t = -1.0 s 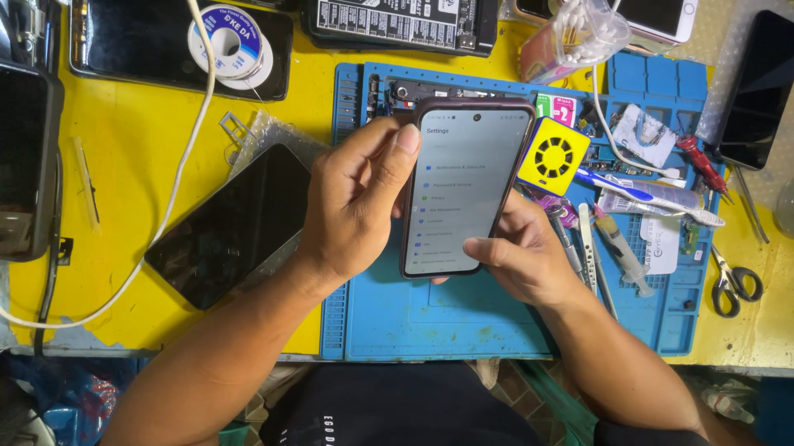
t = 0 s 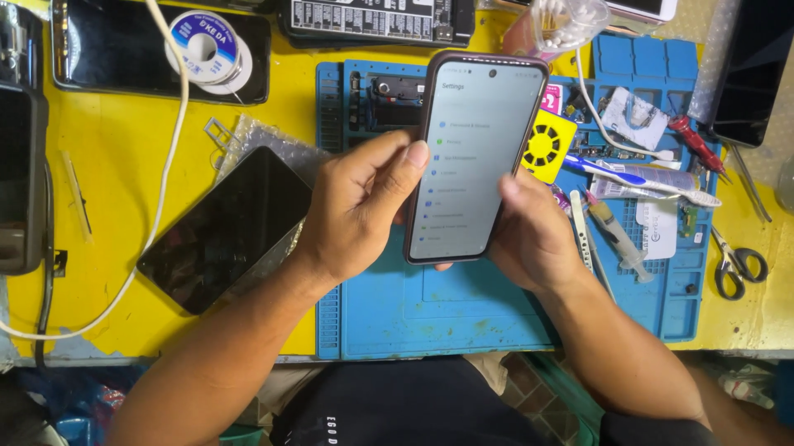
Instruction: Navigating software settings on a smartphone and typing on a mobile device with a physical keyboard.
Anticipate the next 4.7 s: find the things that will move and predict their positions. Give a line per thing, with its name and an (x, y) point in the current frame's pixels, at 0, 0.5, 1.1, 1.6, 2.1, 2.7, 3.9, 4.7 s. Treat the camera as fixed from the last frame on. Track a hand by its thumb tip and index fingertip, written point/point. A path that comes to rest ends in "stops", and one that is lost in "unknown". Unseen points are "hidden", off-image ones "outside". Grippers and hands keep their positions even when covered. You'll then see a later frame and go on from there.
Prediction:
smartphone in dark purple case: (471, 159) (478, 167) (483, 173) (486, 172) (494, 192) (495, 193) (463, 155) (485, 142)
left hand: (417, 154)/(437, 169) (426, 160)/(439, 185) (433, 170)/(442, 192) (433, 174)/(444, 192) (443, 187)/(442, 210) (451, 185)/(458, 198) (404, 144)/(428, 154) (442, 228)/(442, 103)
right hand: (485, 198)/(450, 174) (489, 209)/(462, 182) (491, 211)/(466, 192) (495, 222)/(463, 195) (522, 182)/(496, 172) (542, 171)/(511, 177) (489, 232)/(445, 162) (479, 232)/(483, 139)

